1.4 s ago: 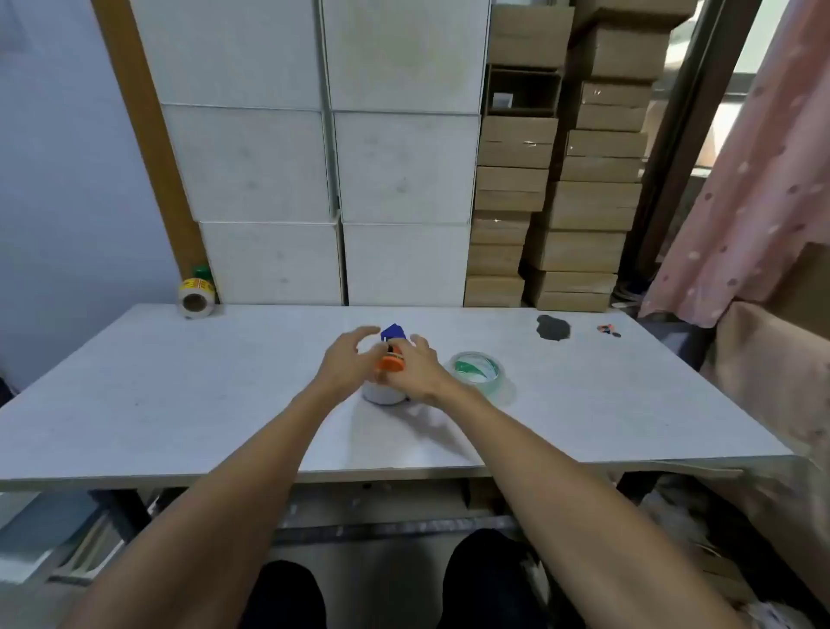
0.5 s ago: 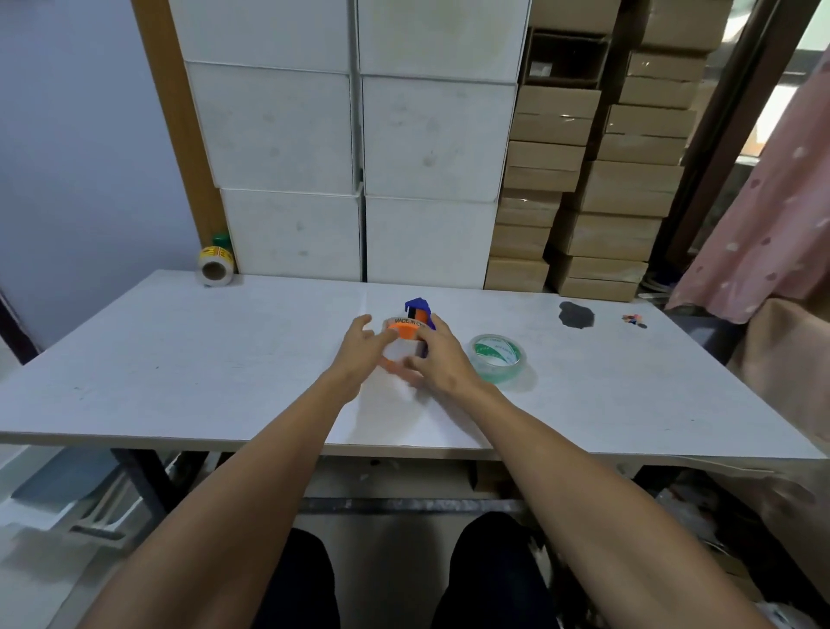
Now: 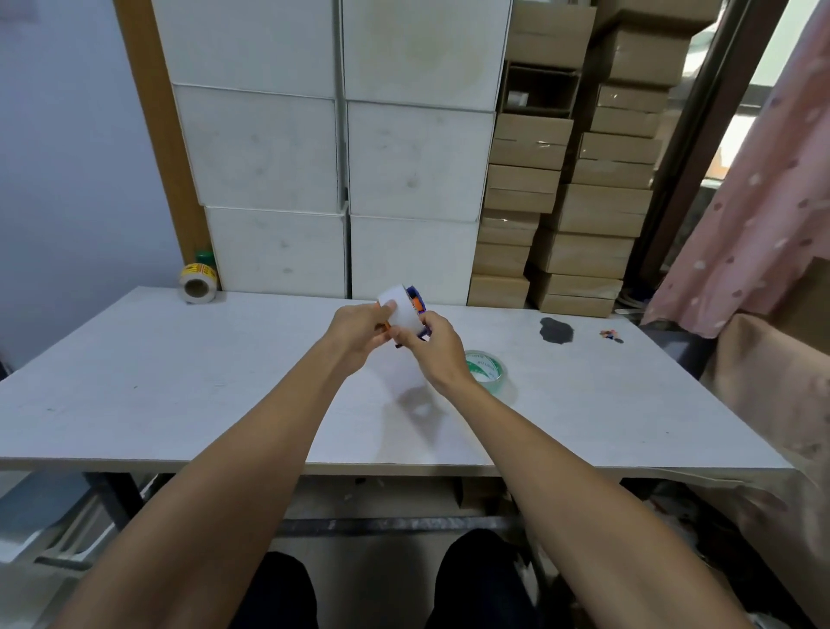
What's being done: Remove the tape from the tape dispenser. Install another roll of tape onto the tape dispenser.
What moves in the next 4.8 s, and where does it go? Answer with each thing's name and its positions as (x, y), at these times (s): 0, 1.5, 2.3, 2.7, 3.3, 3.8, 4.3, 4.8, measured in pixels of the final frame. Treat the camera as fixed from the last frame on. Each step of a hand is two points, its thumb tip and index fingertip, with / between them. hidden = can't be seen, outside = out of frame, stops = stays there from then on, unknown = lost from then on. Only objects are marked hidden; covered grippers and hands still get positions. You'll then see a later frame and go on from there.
blue and orange tape dispenser: (412, 311) (433, 285) (434, 289) (431, 291) (427, 285) (426, 276) (427, 302) (428, 300)
whitish thin tape roll: (399, 311) (492, 263) (561, 376) (574, 361) stops
clear tape roll with green core: (484, 371) (484, 371) (484, 371) (484, 371) (467, 337) (484, 281) (442, 271) (434, 267)
left hand: (394, 309)/(396, 317) (432, 242)/(423, 251) (430, 248)/(424, 257) (429, 249)/(421, 260) (422, 241)/(417, 252) (413, 236)/(415, 246) (430, 249)/(437, 258) (433, 261)/(431, 252)
right hand: (393, 327)/(403, 332) (491, 247)/(491, 259) (526, 369)/(565, 355) (440, 378)/(485, 343) (443, 334)/(485, 315) (488, 261)/(492, 279) (454, 248)/(449, 267) (468, 239)/(442, 266)

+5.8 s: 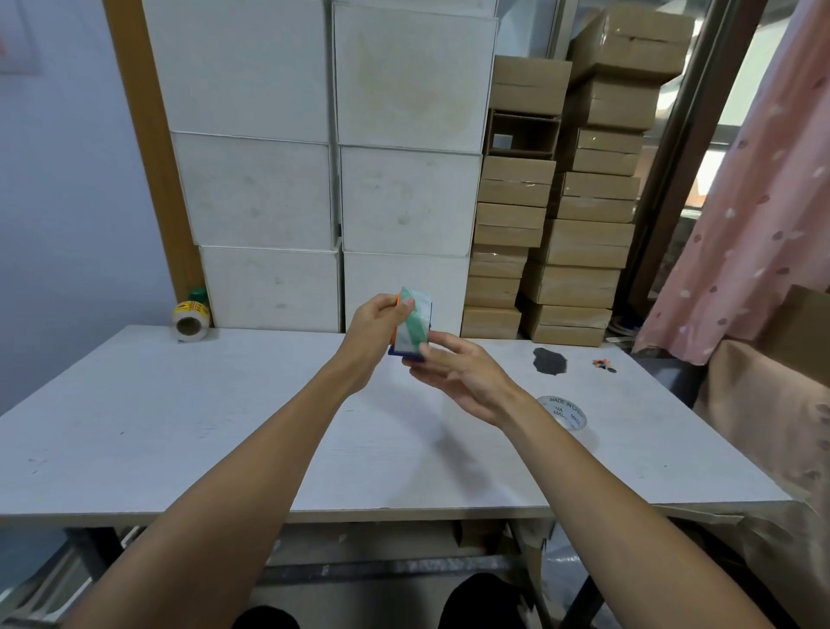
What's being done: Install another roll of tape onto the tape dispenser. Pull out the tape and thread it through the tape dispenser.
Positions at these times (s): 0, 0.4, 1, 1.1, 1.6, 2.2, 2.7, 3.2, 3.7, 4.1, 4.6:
blue and orange tape dispenser: (405, 340) (407, 327) (404, 350) (408, 354) (396, 347) (421, 343) (435, 350) (436, 350) (433, 350) (430, 357) (427, 352)
clear tape roll with green core: (412, 323) (418, 317) (411, 336) (414, 341) (404, 336) (425, 333) (438, 337) (435, 335) (432, 338) (425, 342) (420, 336)
left hand: (410, 298)/(413, 310) (429, 333)/(429, 314) (415, 348)/(418, 329) (418, 354)/(420, 336) (408, 343)/(411, 331) (437, 328)/(423, 330) (454, 352)/(449, 331) (447, 345)/(444, 342) (438, 361)/(441, 349) (430, 371)/(437, 352) (441, 349)/(427, 347)
right hand: (420, 349)/(411, 341) (419, 350)/(412, 341) (440, 309)/(445, 308) (435, 306)/(435, 298) (417, 312)/(420, 312) (452, 299)/(451, 304) (468, 291)/(469, 298) (474, 283)/(474, 289) (483, 285)/(481, 291) (492, 288)/(488, 295) (502, 292)/(497, 300)

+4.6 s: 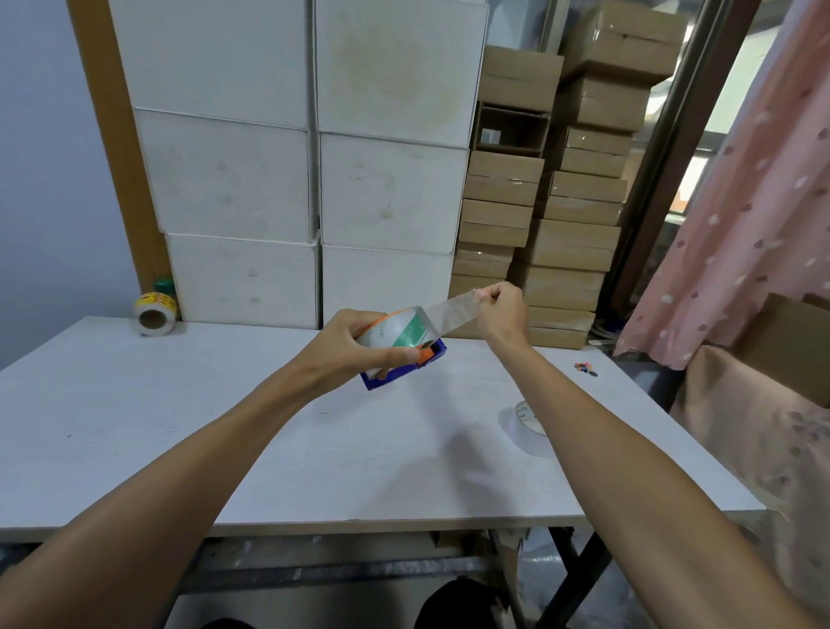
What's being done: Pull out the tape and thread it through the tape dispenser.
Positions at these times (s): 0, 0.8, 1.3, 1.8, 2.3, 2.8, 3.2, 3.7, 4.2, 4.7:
blue and orange tape dispenser: (402, 357) (398, 345) (413, 338) (416, 337) (402, 345) (409, 351) (410, 358) (398, 365) stops
clear tape roll with green core: (397, 338) (391, 327) (400, 321) (405, 322) (393, 330) (402, 334) (404, 344) (393, 349) stops
left hand: (417, 354)/(403, 351) (403, 327)/(401, 322) (413, 309)/(409, 308) (410, 291)/(405, 298) (400, 300)/(396, 314) (418, 312)/(408, 319) (410, 315)/(406, 331) (404, 325)/(396, 334) (415, 322)/(404, 329) (404, 316)/(400, 334)
right hand: (485, 294)/(479, 301) (479, 288)/(476, 298) (466, 313)/(462, 321) (444, 341)/(443, 335) (460, 348)/(456, 345) (477, 331)/(471, 330) (452, 368)/(445, 366) (472, 356)/(468, 353) (456, 362)/(454, 364) (451, 370)/(443, 370)

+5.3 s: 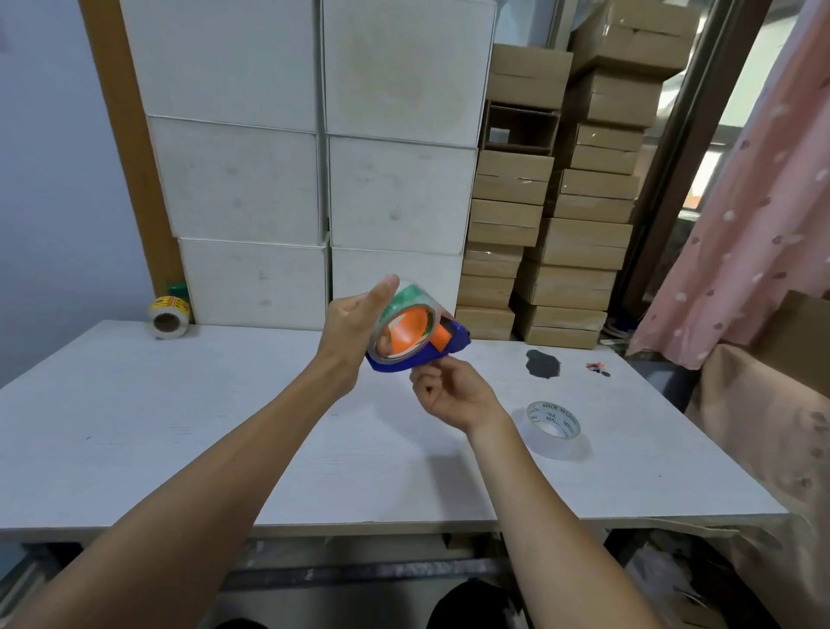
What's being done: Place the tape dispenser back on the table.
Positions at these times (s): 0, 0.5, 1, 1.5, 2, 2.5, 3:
blue and orange tape dispenser: (414, 333) (415, 310) (411, 320) (417, 341) (401, 348) (389, 363) (378, 381)
clear tape roll with green core: (405, 323) (402, 309) (398, 323) (404, 342) (389, 354) (379, 370) (369, 388)
left hand: (394, 278)/(403, 308) (365, 280)/(397, 289) (351, 317)/(363, 323) (410, 349)/(385, 333) (424, 383)/(373, 333) (412, 395)/(364, 351) (404, 409)/(351, 378)
right hand: (420, 362)/(421, 357) (443, 295)/(405, 298) (444, 298)/(416, 305) (434, 327)/(422, 331) (417, 326)/(405, 330) (430, 350)/(413, 373) (437, 373)/(424, 395)

